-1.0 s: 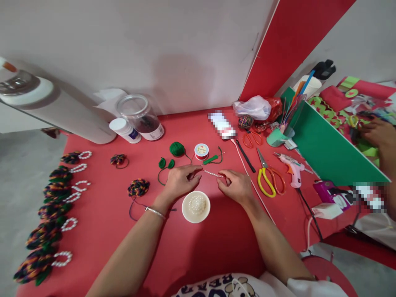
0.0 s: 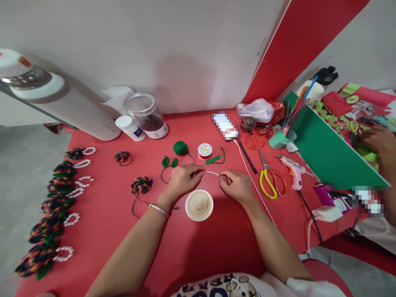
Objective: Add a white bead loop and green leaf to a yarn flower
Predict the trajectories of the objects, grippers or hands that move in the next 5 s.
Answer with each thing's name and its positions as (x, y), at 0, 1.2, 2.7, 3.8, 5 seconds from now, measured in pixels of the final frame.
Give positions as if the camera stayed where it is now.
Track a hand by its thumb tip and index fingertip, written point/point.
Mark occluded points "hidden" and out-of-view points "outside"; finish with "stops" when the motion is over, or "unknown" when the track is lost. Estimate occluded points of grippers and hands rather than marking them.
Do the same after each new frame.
string of white beads: (214, 173) (211, 173) (217, 172) (206, 174) (214, 176)
left hand: (200, 173)/(204, 170) (200, 172)/(204, 170) (205, 164)/(196, 170) (211, 163)/(207, 167) (216, 171)/(214, 165)
right hand: (222, 178)/(220, 176) (218, 175)/(215, 174) (225, 162)/(225, 166) (209, 167)/(208, 167) (210, 163)/(210, 166)

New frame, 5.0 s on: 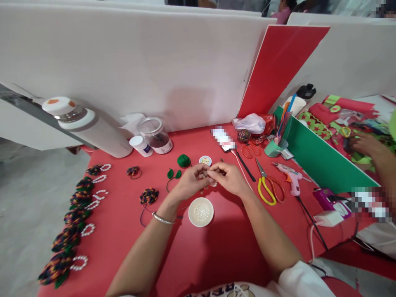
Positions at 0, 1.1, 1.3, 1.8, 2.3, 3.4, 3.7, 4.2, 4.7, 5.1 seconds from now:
left hand: (214, 179)/(213, 174) (205, 179)/(209, 178) (206, 179)/(209, 177) (207, 178)/(207, 181) (208, 175)/(205, 179) (213, 183)/(212, 181) (209, 181)/(210, 182) (206, 178)/(211, 179) (205, 173)/(206, 177) (203, 173)/(198, 177)
right hand: (208, 172)/(208, 175) (208, 173)/(210, 176) (208, 173)/(209, 176) (211, 172)/(209, 170) (207, 178)/(206, 180) (210, 178)/(210, 182) (210, 177)/(210, 182) (210, 172)/(209, 176) (214, 170)/(214, 174) (208, 174)/(209, 176)

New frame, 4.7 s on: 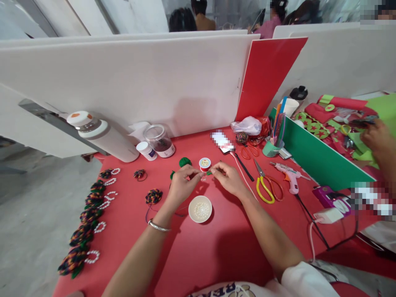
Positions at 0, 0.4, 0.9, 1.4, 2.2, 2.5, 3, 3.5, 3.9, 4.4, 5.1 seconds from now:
left hand: (203, 173)/(204, 176) (201, 172)/(197, 176) (205, 179)/(200, 183) (205, 181)/(206, 182) (204, 175)/(207, 175) stops
right hand: (211, 170)/(211, 173) (206, 173)/(207, 176) (209, 170)/(210, 173) (204, 177)/(206, 180) (207, 173)/(207, 177) (206, 175)/(205, 176) (204, 178)/(200, 176) (207, 176)/(203, 175) (206, 178)/(203, 178) (211, 174)/(209, 176) (207, 175)/(206, 177)

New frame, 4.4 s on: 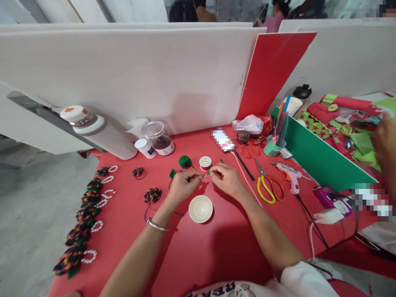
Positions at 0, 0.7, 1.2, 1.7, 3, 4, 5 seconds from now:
right hand: (212, 174)/(209, 175) (208, 174)/(207, 176) (205, 178)/(203, 175) (203, 178)/(202, 178) (205, 178)/(205, 177) (206, 176)/(205, 180) (202, 181)/(200, 177)

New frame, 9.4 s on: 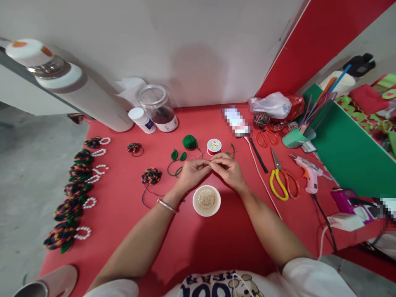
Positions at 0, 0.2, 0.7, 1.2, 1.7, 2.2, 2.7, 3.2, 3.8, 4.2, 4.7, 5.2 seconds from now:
string of white beads: (212, 169) (212, 169) (209, 170) (210, 171) (212, 169) (213, 169) (214, 169) (214, 171) (218, 166) (218, 171) (203, 174) (203, 171)
scissors with yellow and red handles: (282, 176) (282, 176) (282, 176) (282, 176) (282, 176) (282, 176) (282, 176) (282, 176) (282, 176) (282, 176) (279, 177) (251, 189)
left hand: (214, 166)/(214, 168) (213, 165)/(213, 170) (208, 165)/(209, 168) (209, 165)/(208, 168) (208, 163)/(208, 167) (210, 168)/(208, 168) (209, 165)/(207, 166) (210, 165)/(210, 166) (209, 164)/(209, 167) (209, 165)/(208, 169) (204, 160)/(203, 164) (201, 157)/(199, 161)
right hand: (212, 163)/(210, 165) (213, 164)/(210, 156) (211, 165)/(208, 164) (210, 167)/(209, 165) (209, 168)/(209, 168) (210, 169)/(211, 170) (211, 169)/(210, 170) (212, 167)/(211, 168) (215, 167)/(214, 167) (250, 171)/(247, 164) (283, 187)/(290, 172) (244, 184)/(233, 176)

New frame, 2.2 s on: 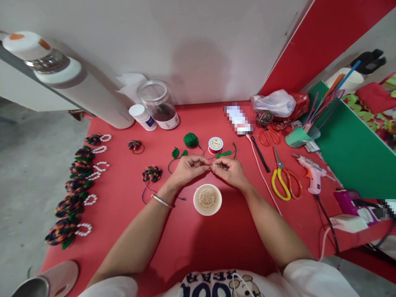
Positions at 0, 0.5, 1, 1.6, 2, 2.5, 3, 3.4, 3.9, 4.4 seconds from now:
string of white beads: (214, 167) (215, 168) (216, 169) (219, 165) (219, 170) (204, 173) (204, 170) (205, 165) (205, 165) hidden
scissors with yellow and red handles: (283, 175) (283, 175) (283, 175) (283, 175) (283, 175) (281, 176) (253, 189) (242, 189) (232, 180) (237, 186)
left hand: (211, 166)/(209, 166) (210, 163)/(209, 165) (211, 163)/(211, 165) (210, 163)/(210, 166) (210, 164)/(209, 167) (206, 159)/(204, 163) (202, 155)/(200, 159) (202, 155)/(200, 159) (205, 160)/(204, 162) (209, 164)/(206, 167)
right hand: (211, 167)/(212, 168) (212, 167)/(211, 169) (213, 166)/(212, 166) (216, 165)/(215, 166) (252, 170)/(249, 163) (285, 187)/(292, 172) (246, 183)/(234, 175) (230, 190)/(223, 185) (222, 178)/(217, 179) (228, 183)/(218, 179)

